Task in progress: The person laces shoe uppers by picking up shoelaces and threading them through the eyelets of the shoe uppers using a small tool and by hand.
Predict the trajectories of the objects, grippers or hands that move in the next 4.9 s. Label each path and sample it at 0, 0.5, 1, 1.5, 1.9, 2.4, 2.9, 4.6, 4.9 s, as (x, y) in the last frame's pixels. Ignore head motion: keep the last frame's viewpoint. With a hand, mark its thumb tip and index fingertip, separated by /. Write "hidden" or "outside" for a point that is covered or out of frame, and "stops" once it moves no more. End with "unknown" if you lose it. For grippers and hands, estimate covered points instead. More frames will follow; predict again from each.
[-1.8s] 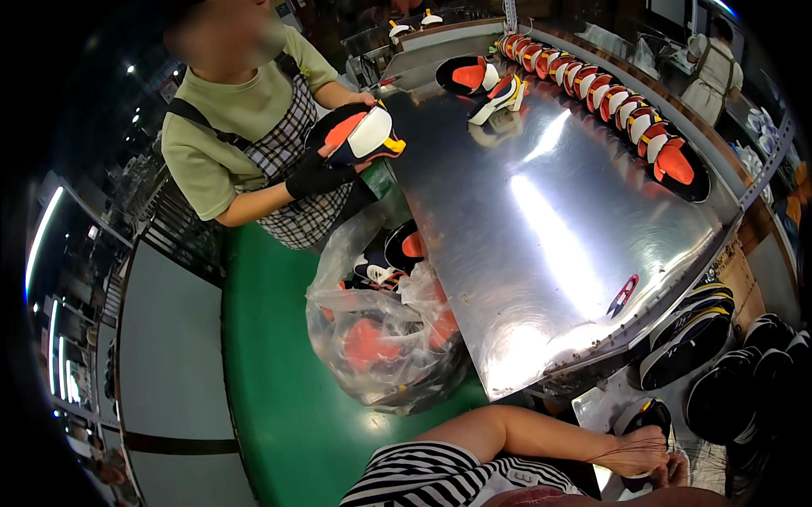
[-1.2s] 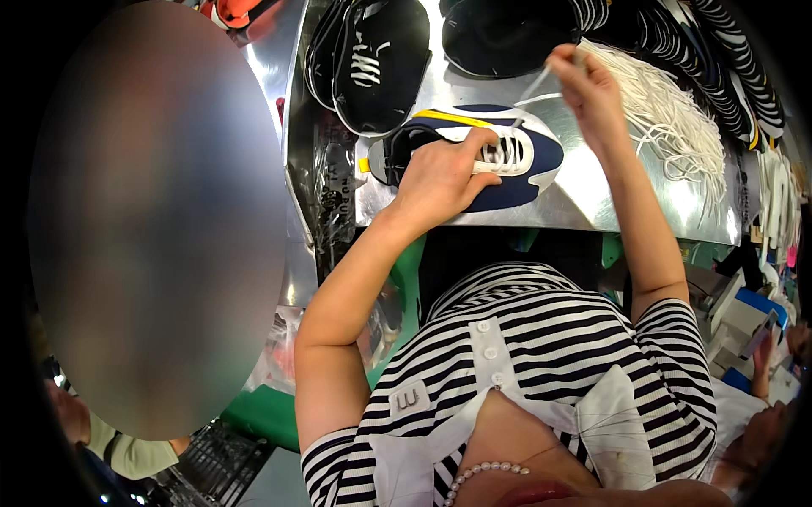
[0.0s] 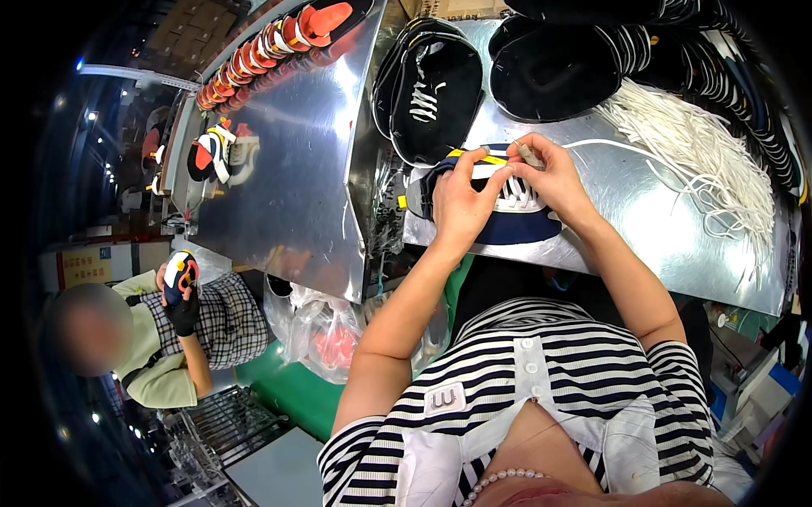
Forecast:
navy and white shoe upper: (488, 196) (490, 194) (493, 198) (475, 194) (509, 204) (505, 196) (511, 201) (512, 186) (510, 191)
white shoelace: (515, 190) (518, 192) (514, 205) (505, 192) (541, 189) (527, 172) (529, 185) stops
small grey lacing tool: (528, 155) hidden hidden hidden hidden hidden hidden (550, 202) (548, 203)
left hand: (505, 173)/(479, 156) (504, 183)/(480, 158) (500, 190)/(490, 167) (498, 187)/(467, 153) (518, 202)/(501, 153) (520, 179)/(501, 147) (526, 171)/(516, 155) (515, 220)/(505, 199) (520, 215)/(505, 197)
right hand: (510, 165)/(510, 153) (533, 183)/(535, 175) (525, 188)/(522, 181) (523, 162)/(521, 147) (557, 159)/(555, 145) (544, 180)/(529, 166) (548, 188)/(536, 178) (525, 200)/(528, 199) (526, 203)/(530, 197)

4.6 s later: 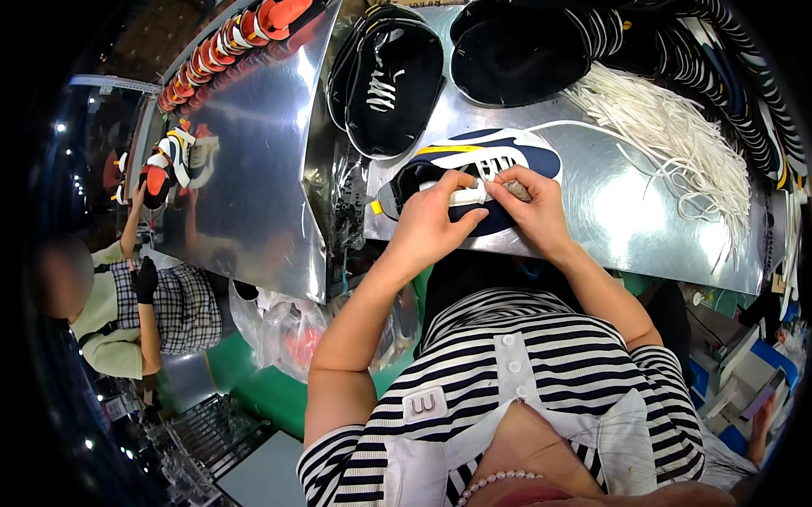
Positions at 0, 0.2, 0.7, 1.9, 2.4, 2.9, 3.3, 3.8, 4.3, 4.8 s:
navy and white shoe upper: (476, 175) (474, 179) (476, 179) (492, 205) (498, 202) (501, 211) (396, 126) (393, 48) (395, 30) (395, 30)
white shoelace: (495, 171) (493, 174) (499, 176) (514, 195) (517, 200) (527, 199) (458, 119) (396, 64) (394, 55) (393, 45)
small grey lacing tool: (516, 190) (514, 191) (518, 215) (539, 167) (536, 171) (553, 160) (558, 168) (563, 177) (566, 180) (573, 158)
left hand: (480, 209)/(469, 188) (485, 204)/(469, 187) (482, 206)/(470, 188) (484, 173)/(478, 166) (497, 174)/(492, 169) (464, 227)/(471, 209) (447, 87)/(419, 77) (456, 35)/(422, 20) (449, 2)/outside outside
right hand: (490, 188)/(493, 188) (491, 192)/(495, 185) (506, 214)/(512, 214) (520, 168)/(513, 157) (517, 180)/(518, 167) (536, 160)/(529, 161) (568, 152)/(560, 150) (551, 180)/(550, 173) (559, 180)/(555, 175) (561, 158)/(562, 148)

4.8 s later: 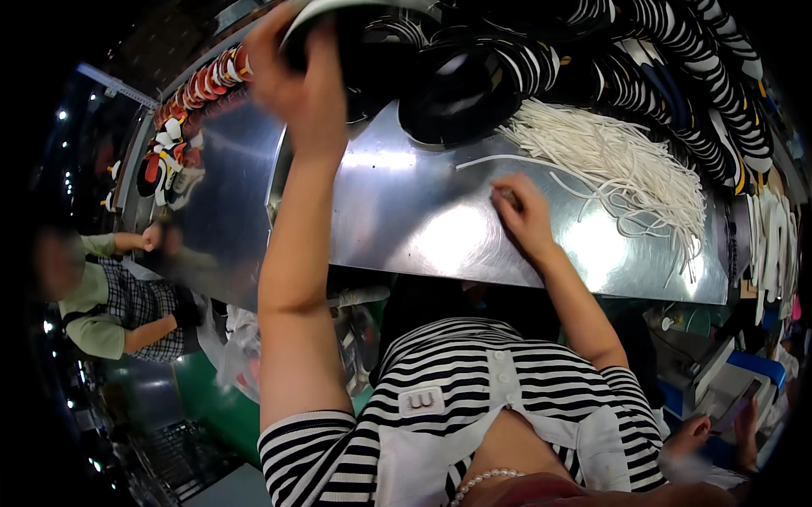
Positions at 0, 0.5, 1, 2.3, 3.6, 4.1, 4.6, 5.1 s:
navy and white shoe upper: (355, 44) (441, 232) (419, 230) (402, 193) (378, 195) (370, 209) (389, 248) (376, 220)
white shoelace: hidden hidden (478, 209) (432, 206) (417, 231) (412, 234) (419, 244) (425, 253)
small grey lacing tool: (506, 195) hidden hidden (463, 189) (438, 204) (439, 215) hidden hidden
left hand: (333, 33)/(314, 18) (505, 295)/(512, 264) (434, 221)/(415, 202) (403, 187)/(437, 186) (404, 197)/(413, 189) (403, 211)/(409, 200) (430, 249)/(426, 230) (415, 215)/(423, 217)
right hand: (495, 196)/(496, 186) (508, 155)/(508, 150) (572, 176)/(568, 164) (439, 193)/(437, 189) (417, 210)/(419, 212) (432, 218)/(433, 206) (447, 216)/(444, 195) (507, 183)/(508, 152)

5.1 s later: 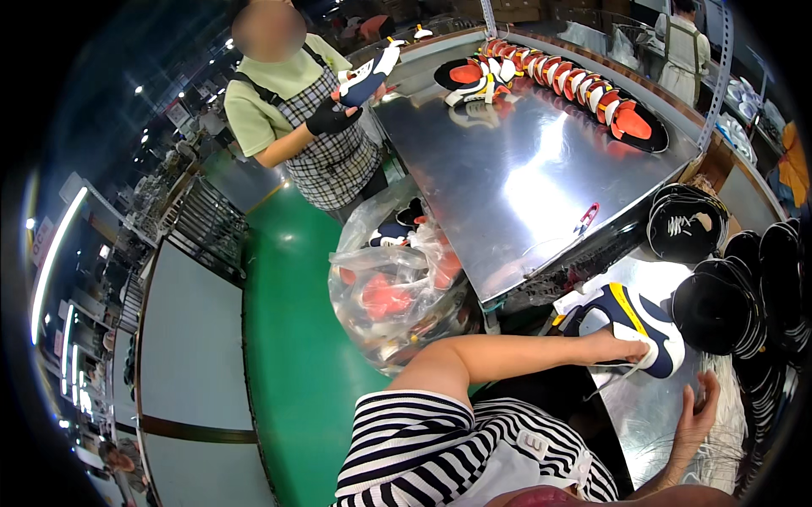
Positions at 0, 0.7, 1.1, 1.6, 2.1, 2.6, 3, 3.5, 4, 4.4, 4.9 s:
navy and white shoe upper: (628, 327) (643, 327) (669, 324) (632, 343) (634, 346) (635, 348) (634, 347) (637, 350) (649, 317) (661, 351) (646, 344)
white shoelace: (622, 375) (640, 364) (640, 356) (646, 387) (649, 376) (654, 368) (653, 363) (655, 371) (651, 384) (617, 389) (619, 383)
small grey lacing tool: hidden hidden hidden (660, 417) (668, 371) (641, 404) hidden hidden hidden hidden (677, 397)
left hand: (645, 350)/(643, 355) (627, 352)/(636, 342) (648, 336)/(655, 324) (622, 357)/(628, 345) (642, 373)/(639, 360) (645, 368)/(639, 361) (640, 369)/(637, 360) (629, 367)/(642, 368) (630, 349)/(643, 350) (648, 376)/(653, 372) (644, 352)/(640, 352)
right hand: (694, 387)/(710, 372) (677, 371)/(677, 371) (589, 420)/(586, 425) (650, 407)/(650, 405) (662, 354)/(665, 355) (642, 392)/(643, 389) (637, 388)/(638, 388) (639, 401)/(655, 391) (663, 430)/(663, 430) (674, 397)/(692, 389) (664, 379)/(676, 382)

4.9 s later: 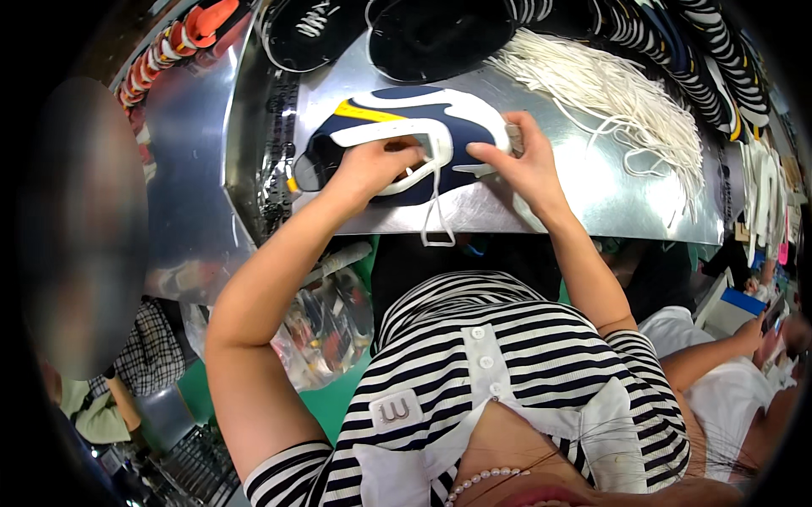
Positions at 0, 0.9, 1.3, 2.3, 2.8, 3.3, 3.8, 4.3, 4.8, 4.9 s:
navy and white shoe upper: (409, 144) (432, 149) (431, 141) (440, 147) (429, 164) (436, 166) (437, 169) (371, 186) (424, 167) (422, 164)
white shoelace: (436, 203) (450, 194) (381, 135) (484, 164) (476, 187) (475, 187) (477, 193) (423, 185) (450, 169) (448, 166)
small grey lacing tool: (514, 136) (529, 145) (536, 147) (509, 135) (489, 140) hidden hidden hidden hidden hidden
left hand: (417, 152)/(416, 153) (423, 161)/(421, 156) (281, 128)/(274, 129) (462, 135)/(457, 121) (455, 141)/(450, 151) (451, 155)/(444, 158) (457, 173)/(461, 179) (398, 165)/(403, 163) (442, 148)/(433, 135) (439, 145)/(431, 135)
right hand: (471, 146)/(493, 123) (499, 150)/(499, 144) (505, 145)/(506, 139) (483, 140)/(476, 134) (466, 146)/(476, 122) (480, 162)/(485, 151) (469, 162)/(476, 145) (434, 133)/(429, 125) (466, 124)/(461, 119) (466, 120)/(461, 116)

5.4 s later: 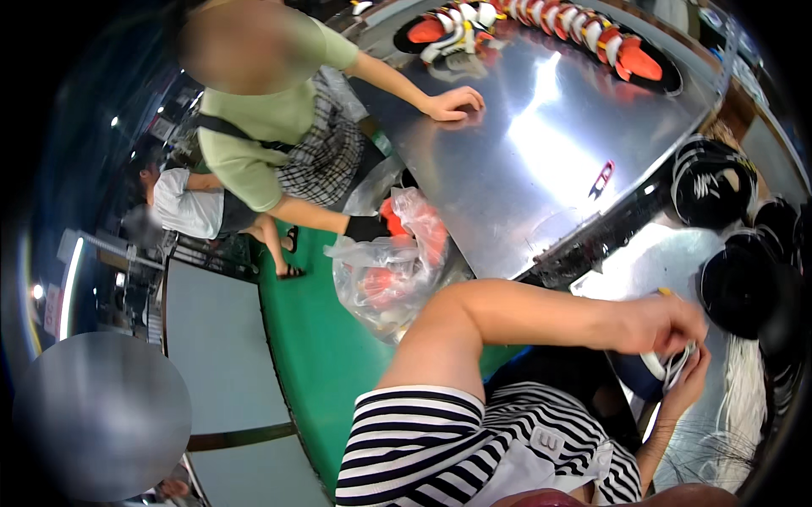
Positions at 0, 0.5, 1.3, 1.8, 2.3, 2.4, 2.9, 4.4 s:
navy and white shoe upper: (653, 352) (645, 333) (658, 333) (623, 318) (653, 344) (645, 337) stops
white shoelace: (675, 365) (670, 353) (667, 348) (624, 340) (654, 383) (647, 375) (667, 360) (653, 361)
left hand: (684, 329)/(680, 332) (642, 359)/(647, 354) (649, 352)/(651, 332) (617, 366)/(632, 353) (644, 369)/(650, 364) (636, 368)/(641, 362) (620, 360)/(634, 343) (639, 334)/(652, 302)
right hand: (694, 353)/(696, 346) (690, 339)/(692, 334) (656, 367)/(664, 360) (621, 352)/(627, 350) (668, 361)/(666, 353) (659, 360)/(658, 354) (726, 332)/(729, 317) (661, 361)/(672, 353)

